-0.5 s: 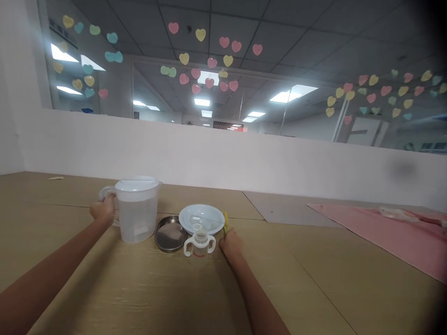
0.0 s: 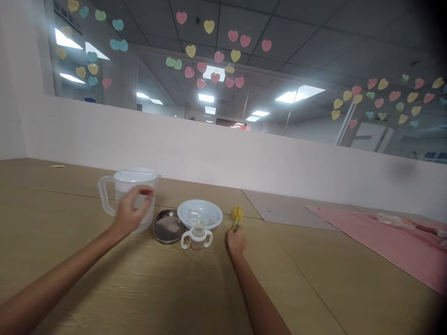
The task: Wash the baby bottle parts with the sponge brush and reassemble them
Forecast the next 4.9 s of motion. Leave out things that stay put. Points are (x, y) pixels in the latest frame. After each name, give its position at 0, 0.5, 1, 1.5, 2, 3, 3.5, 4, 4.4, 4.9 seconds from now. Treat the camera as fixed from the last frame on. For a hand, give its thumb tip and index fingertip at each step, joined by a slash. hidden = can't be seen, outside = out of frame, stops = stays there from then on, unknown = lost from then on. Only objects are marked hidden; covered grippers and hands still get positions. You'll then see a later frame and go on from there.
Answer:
yellow sponge brush with green handle: (236, 224) (233, 222) (236, 208) (226, 209) (206, 217) (214, 213) (218, 213) (211, 216) (217, 214) (214, 211)
bottle straw with round disc: hidden hidden (204, 210) (203, 198) (200, 193) (169, 224) (174, 229) stops
clear bottle cap: hidden hidden hidden hidden hidden hidden (195, 208) (199, 200) (207, 201) (185, 191)
left hand: (151, 196)/(152, 192) (208, 224)/(206, 226) (208, 210)/(207, 211) (206, 197)/(205, 197) (203, 190)/(201, 191) (178, 209)/(174, 213) (196, 210)/(196, 202) (204, 191)/(202, 193) (208, 196)/(211, 193) (186, 184)/(184, 188)
right hand: (234, 229)/(235, 226) (232, 227)/(232, 224) (234, 220)/(233, 211) (228, 222)/(226, 211) (216, 228)/(209, 219) (220, 224)/(217, 216) (223, 225)/(221, 216) (218, 225)/(214, 217) stops

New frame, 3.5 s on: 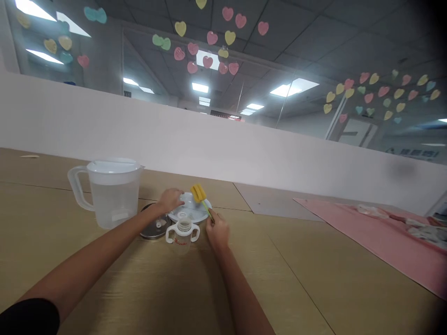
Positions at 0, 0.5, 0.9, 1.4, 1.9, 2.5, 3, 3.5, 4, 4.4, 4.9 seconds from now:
yellow sponge brush with green handle: (205, 205) (196, 207) (202, 205) (198, 202) (199, 202) (207, 200) (203, 203) (204, 205) (205, 203) (207, 203) (198, 209)
clear bottle cap: (183, 200) (188, 193) (199, 194) (172, 183) (158, 204) hidden hidden hidden hidden hidden (151, 218)
clear silicone nipple: hidden hidden hidden hidden hidden (187, 208) (180, 196) (154, 216) hidden hidden hidden
white screw collar ring: hidden hidden hidden hidden hidden hidden hidden hidden (183, 214) (186, 200) (188, 194)
left hand: (184, 202)/(184, 194) (191, 183)/(190, 184) (194, 187)/(198, 184) (172, 174)/(171, 179) (157, 206)/(162, 195) (188, 212)/(188, 211) (180, 197)/(180, 196) (149, 217)/(155, 213) (185, 216)/(180, 217) (190, 198)/(184, 203) (190, 186)/(186, 189)

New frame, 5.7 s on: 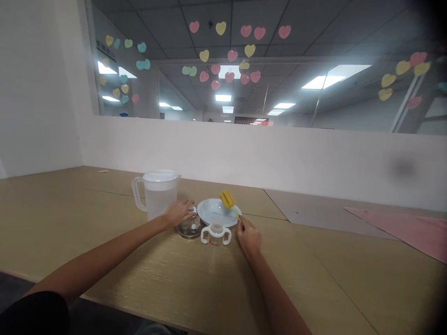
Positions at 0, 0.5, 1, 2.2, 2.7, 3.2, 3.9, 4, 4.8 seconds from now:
yellow sponge brush with green handle: (235, 209) (233, 210) (241, 202) (228, 212) (247, 207) (244, 221) (242, 212) stops
clear baby bottle with white handles: (216, 234) (216, 234) (212, 235) (212, 196) (208, 188) (222, 225) (221, 235) stops
white screw collar ring: (191, 210) (188, 218) (185, 226) stops
left hand: (196, 213)/(195, 206) (204, 219)/(205, 211) (222, 241)/(217, 226) (223, 200)/(223, 201) (214, 191)/(217, 188) (230, 222)/(228, 201) (205, 213)/(206, 212) (199, 215)/(200, 215) (199, 221)/(194, 226)
right hand: (240, 221)/(239, 215) (240, 222)/(239, 216) (245, 218)/(244, 207) (233, 220)/(230, 212) (251, 221)/(251, 219) (247, 233)/(246, 230) (239, 220)/(238, 215) (238, 221)/(236, 218) (238, 222)/(235, 222)

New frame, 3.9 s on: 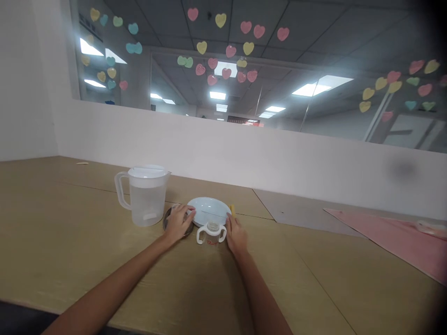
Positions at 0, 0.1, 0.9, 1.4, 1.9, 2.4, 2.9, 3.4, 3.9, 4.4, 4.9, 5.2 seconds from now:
bottle straw with round disc: hidden hidden hidden hidden (187, 196) (203, 198) (202, 179) (212, 191) (210, 187) stops
thin wire straw brush: (212, 214) (212, 214) (213, 216) (213, 215) (215, 217) (215, 205) (206, 189) (209, 183) (215, 170) (214, 173) stops
left hand: (195, 211)/(196, 210) (188, 213)/(189, 213) (188, 219)/(182, 225) (180, 211)/(180, 210) (184, 200)/(186, 195) (204, 200)/(203, 205) (203, 182)/(203, 188) (213, 190)/(215, 198) (212, 187)/(211, 196) (213, 192)/(212, 200) (211, 192)/(212, 199) (210, 190)/(209, 198)
right hand: (229, 219)/(227, 214) (227, 220)/(225, 217) (227, 221)/(224, 221) (226, 220)/(224, 219) (228, 216)/(224, 219) (223, 200)/(220, 202) (208, 189)/(206, 197) (251, 172)/(238, 186) (242, 178)/(232, 190) (248, 178)/(237, 191) stops

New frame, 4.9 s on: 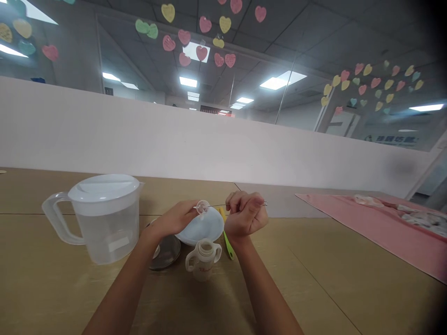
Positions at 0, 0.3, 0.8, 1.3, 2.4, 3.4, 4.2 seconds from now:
bottle straw with round disc: (202, 207) (201, 205) (204, 206) (206, 207) (204, 207) (208, 210) (209, 198)
thin wire straw brush: (217, 206) (217, 205) (214, 206) hidden hidden (213, 205) (220, 194)
right hand: (260, 199)/(242, 212) (260, 198)/(242, 210) (243, 196)/(228, 210) (216, 187)/(210, 201) (209, 186)/(209, 198) (211, 190)/(224, 207) (226, 177)/(235, 203)

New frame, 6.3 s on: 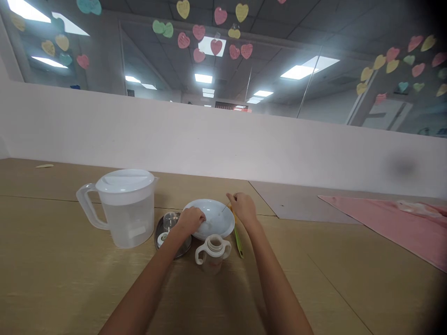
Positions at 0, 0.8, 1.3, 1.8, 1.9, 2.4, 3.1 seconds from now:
bottle straw with round disc: (207, 222) (212, 206) (217, 230) (213, 243) stops
clear silicone nipple: hidden hidden hidden hidden hidden (201, 190) (221, 199)
white screw collar ring: (163, 239) (162, 240) (162, 240) (178, 217) (188, 212) (204, 195) (224, 202)
thin wire straw brush: (223, 210) (212, 216) (200, 222) (200, 222) hidden hidden hidden
left hand: (201, 218)/(204, 221) (217, 206)/(220, 203) (169, 233)/(167, 232) (172, 214)/(173, 218) (184, 204)/(184, 212) (194, 178)/(197, 186) (217, 193)/(221, 194)
right hand: (229, 193)/(231, 204) (215, 193)/(218, 203) (213, 211)/(220, 215) (202, 227)/(208, 213) (192, 226)/(197, 208) (191, 197)/(196, 187) (214, 202)/(219, 196)

